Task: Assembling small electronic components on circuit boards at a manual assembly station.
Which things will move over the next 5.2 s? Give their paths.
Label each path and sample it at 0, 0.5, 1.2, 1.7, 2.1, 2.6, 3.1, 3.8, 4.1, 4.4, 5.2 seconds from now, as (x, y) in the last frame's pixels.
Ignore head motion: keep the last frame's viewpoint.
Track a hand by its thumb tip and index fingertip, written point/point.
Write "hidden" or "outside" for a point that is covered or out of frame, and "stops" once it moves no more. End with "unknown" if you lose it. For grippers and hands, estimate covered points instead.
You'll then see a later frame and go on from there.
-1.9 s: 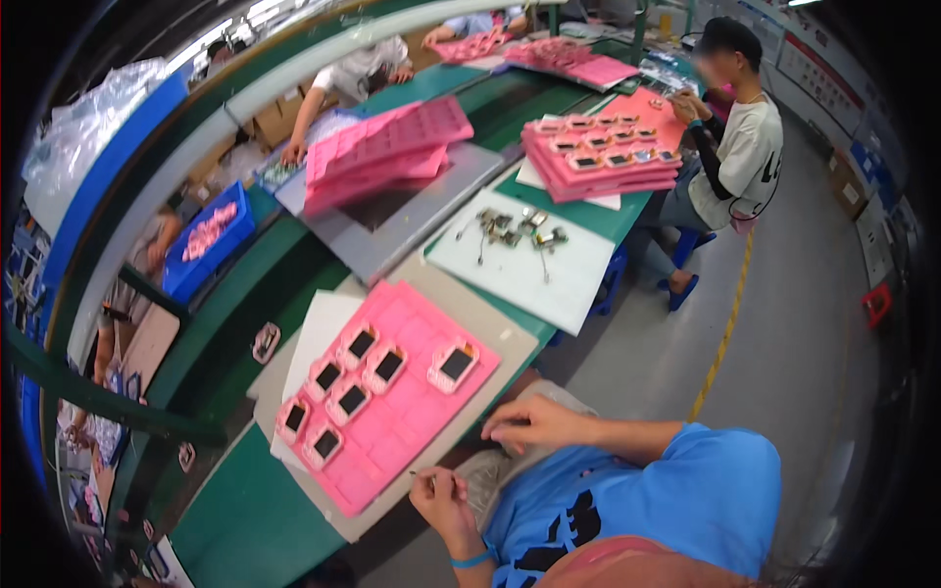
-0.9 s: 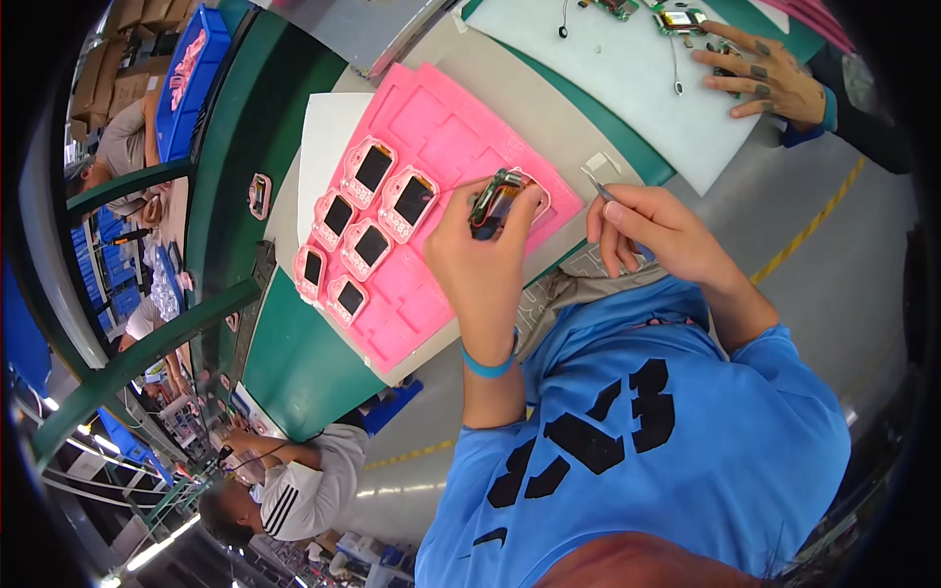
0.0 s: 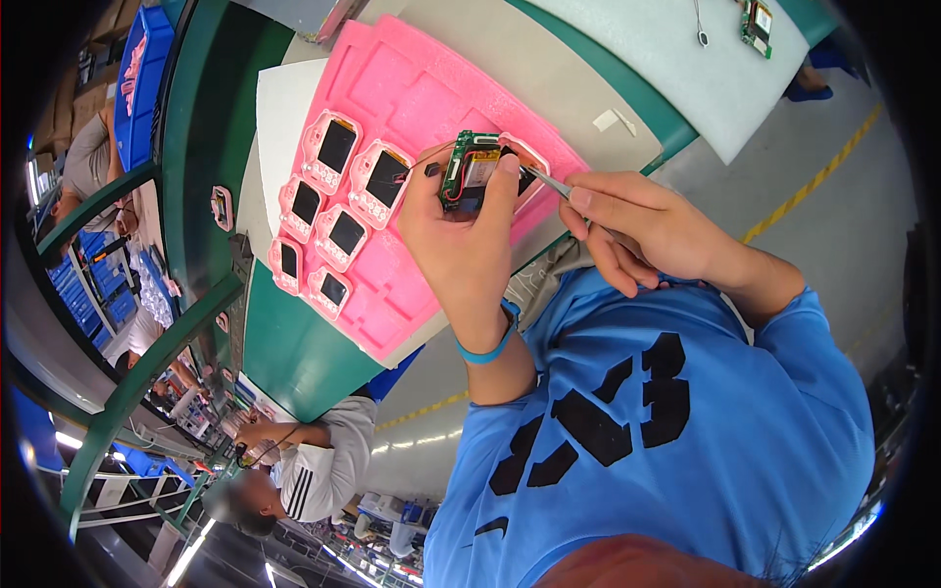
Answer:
metal tweezers: (562, 188) (556, 193) (567, 210) (566, 212) (566, 216) (566, 212) (534, 206) (529, 189) (522, 175) (571, 123) (695, 74)
pink casing with screen: (520, 168) (518, 172) (518, 183) (519, 184) (522, 188) (520, 181) (511, 184) (513, 182) (509, 188) (481, 194) (232, 140)
green circuit board with battery: (470, 171) (468, 173) (496, 219) (498, 222) (498, 225) (493, 216) (504, 220) (511, 195) (507, 192) (482, 196) (232, 139)
green circuit board with battery: hidden hidden hidden hidden hidden hidden hidden hidden hidden (705, 79) (715, 97)
left hand: (510, 165)/(476, 148) (507, 168)/(471, 151) (507, 218)/(507, 195) (514, 218)/(514, 202) (516, 220)/(516, 208) (506, 204)/(507, 192) (496, 215)/(476, 166) (524, 218)/(458, 184) (524, 213)/(464, 182) (479, 244)/(452, 237) (282, 172)/(262, 151)
right hand: (575, 196)/(588, 241) (568, 203)/(587, 243) (584, 223)/(580, 246) (585, 224)/(579, 245) (584, 233)/(584, 256) (588, 231)/(582, 246) (579, 208)/(540, 179) (542, 194)/(512, 169) (532, 188)/(501, 162) (562, 146)/(532, 108) (702, 94)/(704, 78)

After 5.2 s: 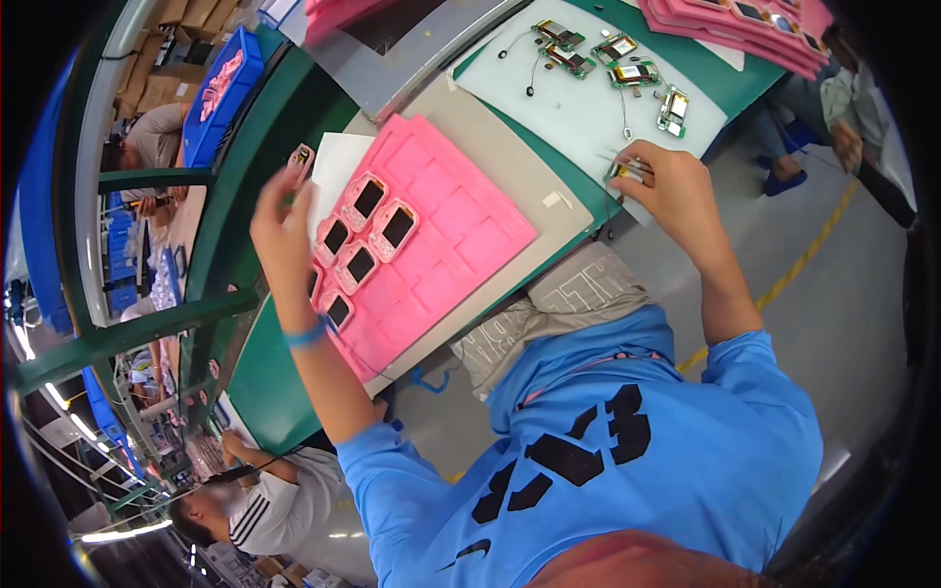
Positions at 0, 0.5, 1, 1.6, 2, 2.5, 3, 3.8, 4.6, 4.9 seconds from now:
metal tweezers: (623, 163) (537, 278) (432, 216) (520, 255) (505, 241) (488, 287) (488, 289) (501, 305) (480, 280) (473, 258)
pink casing with screen: (394, 228) (394, 228) (396, 231) (468, 262) (455, 270) (462, 271) (463, 273) (458, 285) (456, 260) (450, 260)
green circuit board with battery: (628, 173) (515, 312) (431, 361) (424, 294) (415, 280) (424, 279) (426, 281) (448, 311) (450, 293) (453, 268)
left hand: (325, 210)/(314, 192) (528, 312)/(539, 278) (450, 335)/(470, 334) (465, 281)/(456, 271) (456, 271)/(442, 259) (463, 270)/(450, 256) (461, 277)/(450, 260) (471, 312)/(468, 299) (441, 261)/(467, 247) (431, 285)/(422, 259)
right hand: (630, 177)/(631, 165) (525, 299)/(531, 288) (442, 223)/(430, 216) (511, 274)/(482, 237) (508, 266)/(501, 267) (501, 298)/(509, 327) (501, 299)/(509, 324) (517, 317)/(521, 330) (503, 292)/(482, 270) (486, 268)/(463, 242)

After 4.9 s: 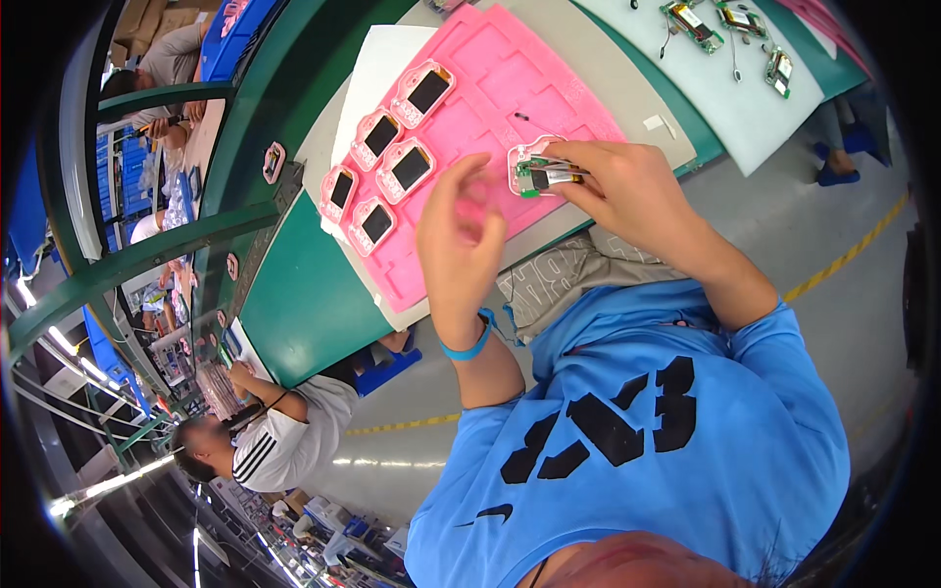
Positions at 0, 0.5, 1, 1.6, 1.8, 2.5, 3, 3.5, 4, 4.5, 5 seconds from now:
metal tweezers: (559, 171) (557, 167) (546, 146) (592, 119) (591, 127) (629, 187) (657, 242) (637, 259) (655, 179) (612, 181) (598, 176)
pink casing with screen: (538, 166) (535, 170) (535, 166) (325, 34) (333, 63) (316, 95) stops
pink casing with screen: (425, 93) (425, 93) (425, 93) (425, 93) (425, 93) (524, 128) (567, 161) (567, 161) (567, 161) (567, 161) (577, 159)
green circuit board with battery: (544, 175) (535, 174) (533, 168) (325, 32) (333, 61) (316, 95) stops
green circuit board with battery: (778, 69) (778, 69) (778, 69) (778, 69) (778, 69) (706, 170) (627, 258) (590, 281) (545, 146) (542, 153) (539, 158)
left hand: (506, 194)/(496, 163) (541, 200)/(507, 151) (538, 197)/(523, 188) (321, 63)/(312, 70) (331, 79)/(320, 85) (521, 162)/(519, 145) (634, 278)/(631, 253) (575, 250)/(591, 267) (557, 138)/(556, 149) (572, 150)/(549, 147) (572, 153)/(549, 149)
right hand: (572, 185)/(550, 150) (565, 181)/(555, 156) (562, 169)/(551, 143) (590, 143)/(586, 92) (593, 147)/(587, 91) (790, 76)/(795, 65) (647, 269)/(647, 245) (621, 273)/(596, 246) (654, 181)/(644, 208) (620, 191)/(627, 225) (606, 190)/(615, 223)

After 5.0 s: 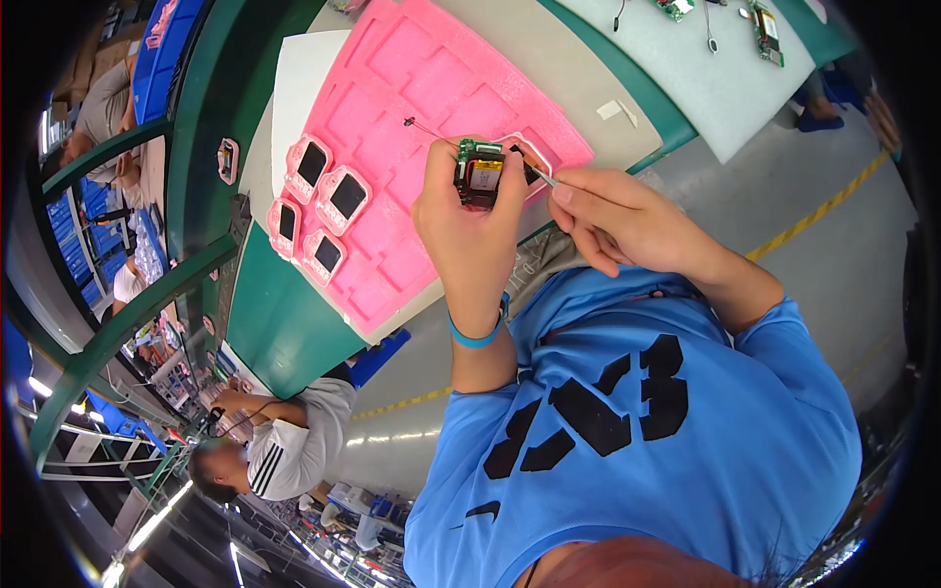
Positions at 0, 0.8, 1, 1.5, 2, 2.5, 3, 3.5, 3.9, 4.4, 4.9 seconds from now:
metal tweezers: (550, 181) (559, 206) (559, 209) (559, 214) (556, 214) (512, 202) (529, 200) (544, 162) (556, 133) (563, 137) hidden
pink casing with screen: (525, 162) (516, 185) (517, 185) (520, 191) (520, 191) (505, 183) (506, 198) (476, 192) (229, 68) (230, 154) (230, 154)
pink casing with screen: (344, 198) (344, 198) (344, 198) (344, 198) (344, 198) (344, 198) (344, 198) (344, 198) (344, 198) (344, 198) (378, 200)
green circuit board with battery: (479, 171) (495, 222) (497, 222) (498, 222) (493, 221) (487, 241) (502, 213) (477, 198) (225, 67) (230, 154) (230, 154)
green circuit board with battery: hidden hidden hidden hidden hidden hidden hidden hidden (753, 89) (753, 89) (736, 76)
left hand: (517, 158)/(490, 158) (526, 224)/(517, 196) (527, 223)/(519, 195) (525, 218)/(522, 192) (522, 207)/(517, 188) (472, 187)/(497, 163) (525, 220)/(461, 180) (488, 223)/(450, 205) (256, 93)/(236, 88) (254, 111)/(237, 105) (408, 222)/(401, 208)
right hand: (560, 197)/(573, 232) (568, 222)/(560, 241) (569, 224)/(561, 241) (571, 228)/(563, 242) (569, 233)/(564, 245) (529, 218)/(490, 191) (544, 198)/(501, 172) (568, 147)/(541, 101) (560, 155)/(546, 128) (564, 160)/(545, 133) (735, 81)/(740, 66)

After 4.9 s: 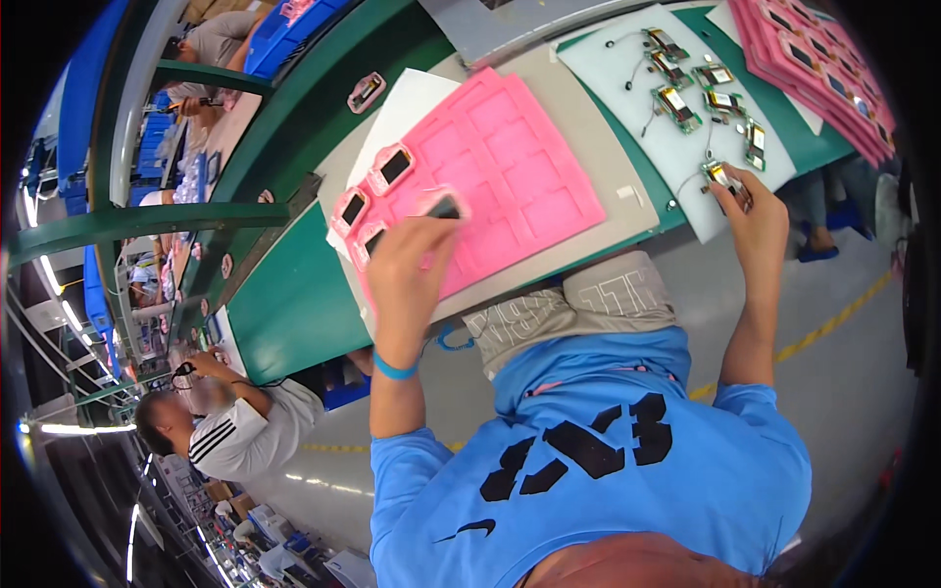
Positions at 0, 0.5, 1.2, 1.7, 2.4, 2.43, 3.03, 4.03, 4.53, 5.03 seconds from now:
metal tweezers: hidden hidden (626, 260) (581, 248) (554, 237) (554, 238) (555, 236) (560, 253) (560, 257) (543, 230)
pink casing with screen: (443, 210) (534, 219) (534, 219) (534, 219) (539, 217) (539, 217) (541, 218) (535, 223) (536, 224) (534, 208)
green circuit board with battery: (725, 181) (631, 284) (500, 234) (513, 200) (506, 203) (506, 203) (507, 204) (520, 238) stops
left hand: (456, 236)/(456, 224) (620, 339)/(618, 297) (525, 226)/(531, 230) (540, 209)/(527, 193) (534, 213)/(520, 193) (535, 214)/(520, 195) (535, 217)/(522, 197) (533, 253)/(530, 235) (537, 244)/(533, 230) (499, 196)/(534, 203)
right hand: (727, 188)/(734, 177) (648, 266)/(661, 264) (622, 246)/(595, 267) (578, 247)/(570, 282) (562, 248)/(564, 282) (561, 248)/(564, 282) (562, 247)/(566, 282) (567, 268)/(568, 284) (565, 275)/(567, 293) (579, 250)/(559, 228)

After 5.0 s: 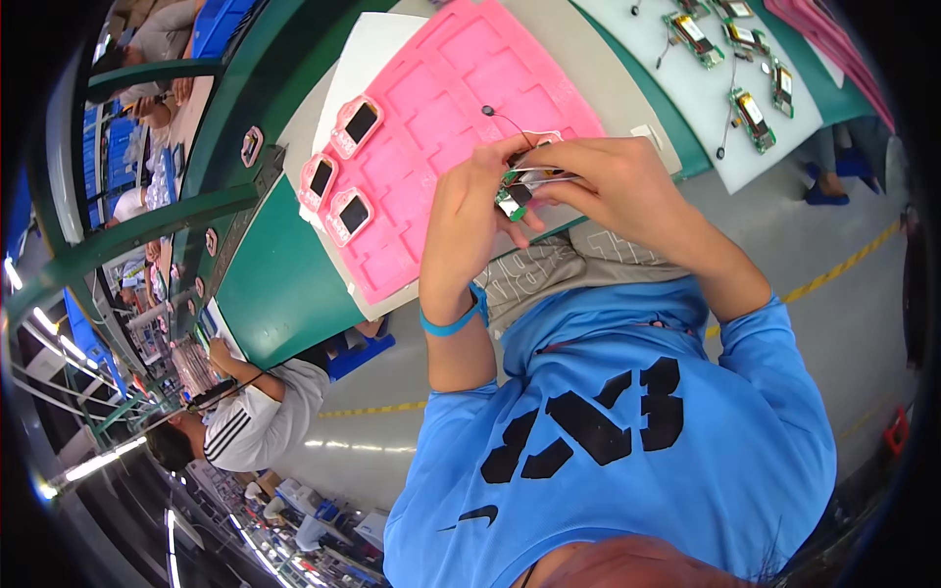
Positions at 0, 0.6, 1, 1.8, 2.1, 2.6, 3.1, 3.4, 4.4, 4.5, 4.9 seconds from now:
metal tweezers: (547, 176) (548, 167) (546, 164) hidden (838, 456) (838, 429) hidden hidden (764, 177) (769, 187) (738, 183)
pink casing with screen: (537, 153) (513, 170) (517, 168) (393, 42) (327, 31) (307, 52) (307, 52) hidden hidden hidden hidden
pink casing with screen: (357, 125) (357, 125) (357, 125) (357, 125) (357, 125) (365, 118) (528, 180) (520, 180) stops
green circuit board with battery: (516, 193) (509, 176) (509, 176) (389, 46) (325, 30) (307, 52) (307, 52) hidden hidden hidden hidden
green circuit board with battery: (751, 118) (751, 118) (751, 118) (751, 118) (751, 118) (751, 118) (751, 118) (767, 108) (771, 112) (782, 123) (757, 119)
left hand: (490, 141)/(532, 145) (499, 192)/(479, 151) (525, 202)/(497, 148) (401, 78)/(385, 82) (328, 46)/(325, 53) (374, 125)/(365, 111) (542, 214)/(543, 196) (641, 429)/(676, 427) (632, 547)/(667, 557) (635, 549)/(672, 559) (555, 579)/outside
right hand: (591, 199)/(565, 174) (559, 182)/(535, 150) (559, 179)/(543, 152) (776, 586)/outside unknown

